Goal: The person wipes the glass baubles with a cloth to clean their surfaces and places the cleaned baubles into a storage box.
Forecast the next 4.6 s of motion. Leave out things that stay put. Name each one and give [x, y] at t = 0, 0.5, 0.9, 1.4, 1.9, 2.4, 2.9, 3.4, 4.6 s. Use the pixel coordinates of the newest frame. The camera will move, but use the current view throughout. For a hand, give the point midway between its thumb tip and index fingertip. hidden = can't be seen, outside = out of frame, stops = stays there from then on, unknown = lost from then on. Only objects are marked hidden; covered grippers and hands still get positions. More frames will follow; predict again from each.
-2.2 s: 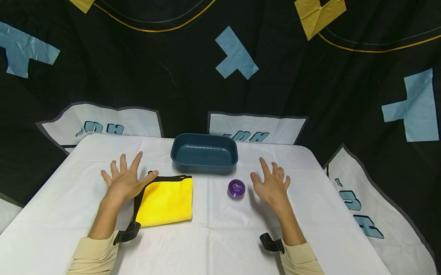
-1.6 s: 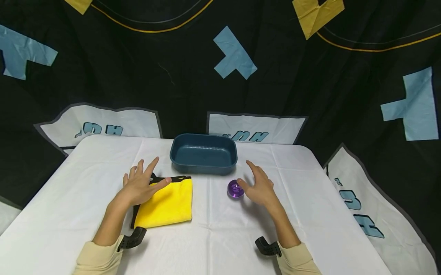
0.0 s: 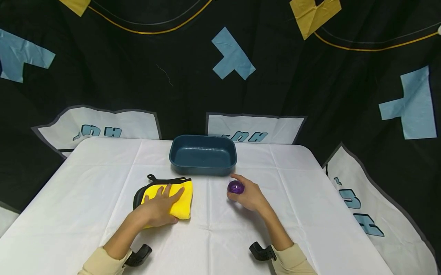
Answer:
yellow cloth with black trim: [167, 198] [171, 197] [172, 198] [175, 193] [182, 185] [193, 181] [202, 181] [207, 182] [207, 180]
purple glass bauble: [236, 189] [236, 189] [235, 189] [235, 186] [233, 182] [226, 176] [219, 174] [221, 173] [217, 173]
left hand: [181, 205] [179, 199] [179, 192] [181, 176] [183, 161] [190, 154] [204, 156] [213, 163] [209, 158]
right hand: [231, 185] [232, 188] [230, 188] [232, 184] [230, 179] [224, 173] [217, 170] stops

